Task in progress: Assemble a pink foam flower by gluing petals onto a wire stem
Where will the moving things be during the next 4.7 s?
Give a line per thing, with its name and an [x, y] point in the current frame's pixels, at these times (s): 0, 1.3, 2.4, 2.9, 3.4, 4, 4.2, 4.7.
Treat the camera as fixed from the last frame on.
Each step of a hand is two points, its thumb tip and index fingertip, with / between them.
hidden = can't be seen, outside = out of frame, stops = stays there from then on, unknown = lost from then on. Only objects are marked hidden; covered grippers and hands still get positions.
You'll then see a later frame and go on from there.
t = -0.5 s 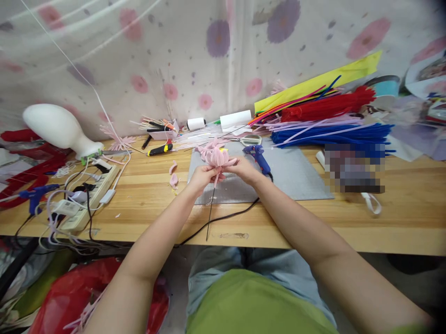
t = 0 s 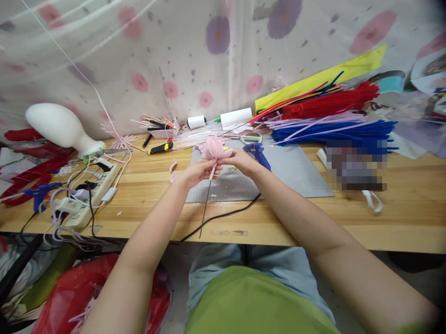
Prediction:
pink flower on wire stem: [213, 151] [183, 147] [187, 163] [190, 161] stops
blue hot glue gun: [258, 154] [258, 154] [258, 154] [258, 154] [248, 156] [235, 158] stops
left hand: [219, 161]/[219, 165] [185, 156]/[182, 153] [199, 161]/[199, 163] [200, 163]/[201, 163] [202, 162]/[200, 163] [206, 163]/[202, 165] stops
right hand: [216, 164]/[214, 162] [222, 158]/[219, 152] [219, 172]/[218, 172] [219, 170]/[221, 172] unknown

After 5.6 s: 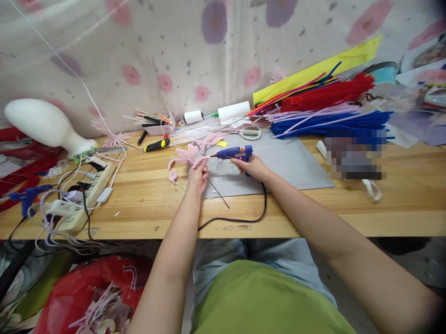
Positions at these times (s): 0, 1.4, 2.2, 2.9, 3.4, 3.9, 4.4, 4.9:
blue hot glue gun: [237, 153] [236, 154] [237, 152] [235, 154] [235, 154] [235, 154] [259, 141] [258, 144]
right hand: [229, 160]/[238, 166] [228, 161]/[235, 165] [228, 160]/[234, 163] [228, 161]/[229, 160] [227, 161]/[229, 161] [227, 162]/[228, 160] [250, 143]/[256, 146] [255, 155]/[267, 141]

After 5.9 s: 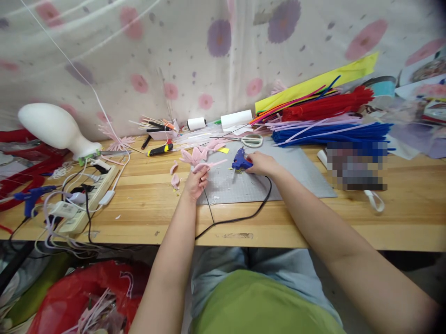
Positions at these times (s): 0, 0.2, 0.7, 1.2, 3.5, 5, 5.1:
pink flower on wire stem: [195, 159] [196, 159] [198, 158] [213, 151] [195, 141] [205, 150] [204, 150]
blue hot glue gun: [242, 161] [249, 152] [259, 149] [261, 152] stops
left hand: [211, 167]/[205, 169] [211, 168]/[205, 170] [215, 168]/[210, 169] [228, 169]/[223, 168] [196, 144]/[198, 149] [206, 156]/[211, 155] [205, 157]/[209, 156]
right hand: [246, 171]/[246, 163] [252, 161]/[248, 155] [257, 158]/[257, 157] [245, 161]/[249, 164] [214, 150]/[219, 148] [212, 154]/[216, 152] [212, 155]/[215, 152]

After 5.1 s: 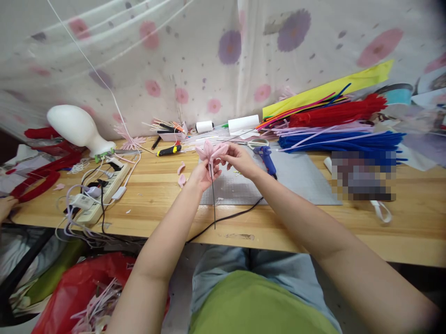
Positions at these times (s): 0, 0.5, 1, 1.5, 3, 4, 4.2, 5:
left hand: [212, 159]/[216, 158] [210, 157]/[215, 161] [214, 155]/[216, 161] [206, 153]/[215, 155] [208, 155]/[219, 152] [208, 152]/[207, 162] [211, 155]/[210, 164] [222, 164]/[219, 166]
right hand: [218, 157]/[221, 155] [216, 157]/[219, 155] [215, 158]/[220, 149] [220, 153]/[221, 159] [206, 163]/[213, 168] [221, 161]/[219, 155] [218, 162]/[215, 157] [219, 163]/[218, 164]

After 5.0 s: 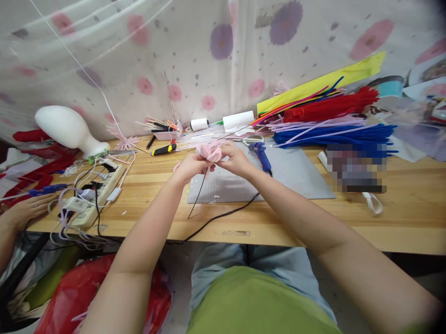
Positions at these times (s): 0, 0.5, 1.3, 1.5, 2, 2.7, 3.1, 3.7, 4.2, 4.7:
pink flower on wire stem: [210, 154] [209, 154] [213, 156] [213, 156] [213, 158] [218, 158] [223, 149] [218, 154] [216, 153] [212, 151]
left hand: [216, 162]/[214, 164] [217, 160]/[215, 163] [223, 172]/[221, 167] [225, 172]/[223, 170] [223, 171]/[223, 169] [217, 162]/[225, 166] [216, 168]/[211, 169] [204, 166]/[204, 168] [211, 166]/[207, 168] [208, 169]/[211, 171]
right hand: [214, 161]/[212, 162] [213, 163]/[212, 161] [215, 166]/[214, 164] [217, 168]/[217, 166] [217, 167]/[216, 164] [219, 166]/[219, 163] [223, 159]/[222, 155] [218, 162]/[218, 159] [216, 161]/[216, 159] [215, 159]/[217, 151]

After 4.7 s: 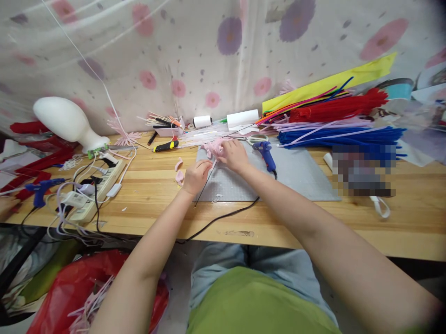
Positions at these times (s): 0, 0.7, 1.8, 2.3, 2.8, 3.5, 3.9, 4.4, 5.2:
pink flower on wire stem: [216, 149] [216, 153] [218, 153] [216, 140] [214, 150] [217, 172] [215, 171] [211, 167] [211, 162]
left hand: [212, 167]/[214, 169] [217, 167]/[214, 169] [218, 160]/[218, 165] [220, 144]/[216, 147] unknown
right hand: [218, 157]/[220, 149] [223, 161]/[219, 161] [232, 160]/[233, 166] [233, 145]/[233, 154] [223, 143]/[217, 148] [217, 170]/[218, 165] [217, 168]/[222, 161] [214, 165]/[224, 161] [216, 164]/[223, 160]

